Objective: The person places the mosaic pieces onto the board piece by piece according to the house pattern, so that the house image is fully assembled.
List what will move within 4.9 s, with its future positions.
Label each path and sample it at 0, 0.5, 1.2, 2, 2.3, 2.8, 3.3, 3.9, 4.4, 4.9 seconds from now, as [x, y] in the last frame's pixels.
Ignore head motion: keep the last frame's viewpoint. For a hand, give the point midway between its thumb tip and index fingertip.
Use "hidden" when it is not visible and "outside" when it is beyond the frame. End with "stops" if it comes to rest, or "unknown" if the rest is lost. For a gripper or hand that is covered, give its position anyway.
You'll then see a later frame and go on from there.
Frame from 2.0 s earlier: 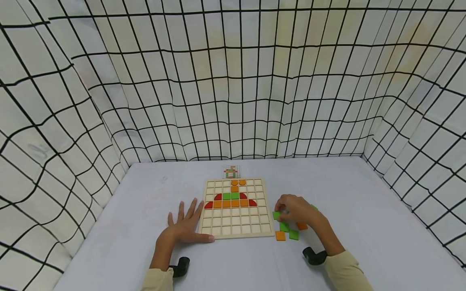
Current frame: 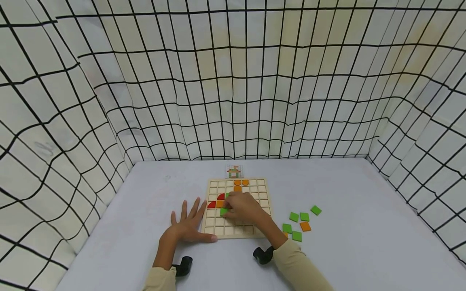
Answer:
right hand: [216, 212] [211, 213] [211, 213] [213, 212] [217, 210] [237, 207] [262, 208] [281, 214] [286, 218] [285, 216]

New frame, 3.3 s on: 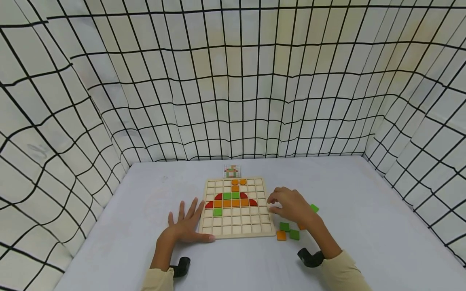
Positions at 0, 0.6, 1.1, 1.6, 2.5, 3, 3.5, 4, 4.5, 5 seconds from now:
green square tile: [292, 214] [293, 212] [291, 215] [290, 215] [264, 212] [247, 211] stops
right hand: [259, 207] [278, 213] [283, 217] [282, 215] [255, 212] [240, 211] [237, 211] [237, 212] [236, 212] [240, 210]

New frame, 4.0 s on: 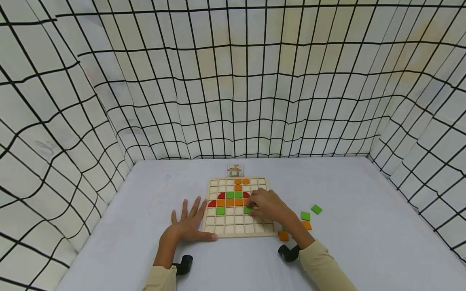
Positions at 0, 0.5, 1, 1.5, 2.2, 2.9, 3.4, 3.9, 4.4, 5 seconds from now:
green square tile: [285, 229] [285, 229] [285, 229] [285, 229] [285, 229] [288, 226] [288, 222] [286, 221] [280, 220] [266, 218]
right hand: [239, 211] [239, 211] [243, 209] [260, 207] [281, 219] [279, 224] [279, 222] [277, 221] [271, 221] [257, 218]

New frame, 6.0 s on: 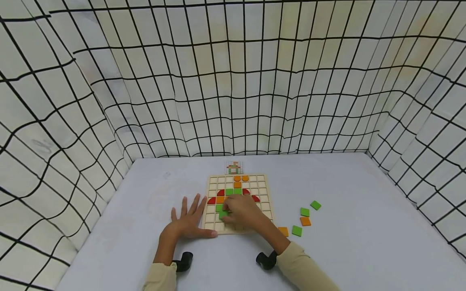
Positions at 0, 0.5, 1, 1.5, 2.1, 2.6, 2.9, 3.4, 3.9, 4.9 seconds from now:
right hand: [215, 215] [210, 217] [210, 218] [211, 218] [216, 213] [235, 211] [248, 209] [277, 208] [294, 211] [297, 212]

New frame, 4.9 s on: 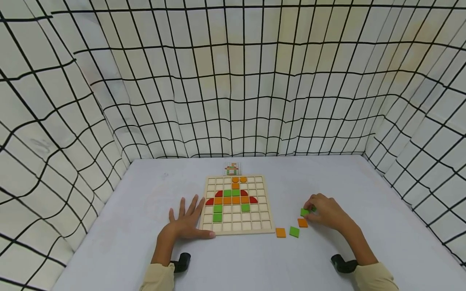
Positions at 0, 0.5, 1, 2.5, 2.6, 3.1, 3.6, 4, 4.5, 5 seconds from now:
green square tile: [304, 213] [289, 211] [264, 215] [245, 216] stops
right hand: [295, 213] [280, 211] [254, 215] [236, 218] [236, 218] [240, 215] [253, 212] [266, 217] [283, 231] [285, 232]

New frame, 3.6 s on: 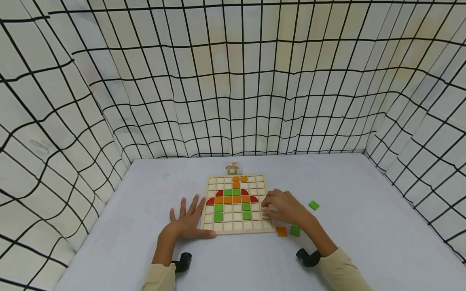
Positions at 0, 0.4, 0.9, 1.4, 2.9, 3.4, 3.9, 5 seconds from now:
green square tile: [295, 230] [295, 230] [295, 230] [295, 229] [245, 223] [224, 224] [217, 226] [217, 226]
right hand: [253, 212] [266, 216] [284, 230] [286, 231] [236, 222] [216, 224] [210, 227] [211, 226]

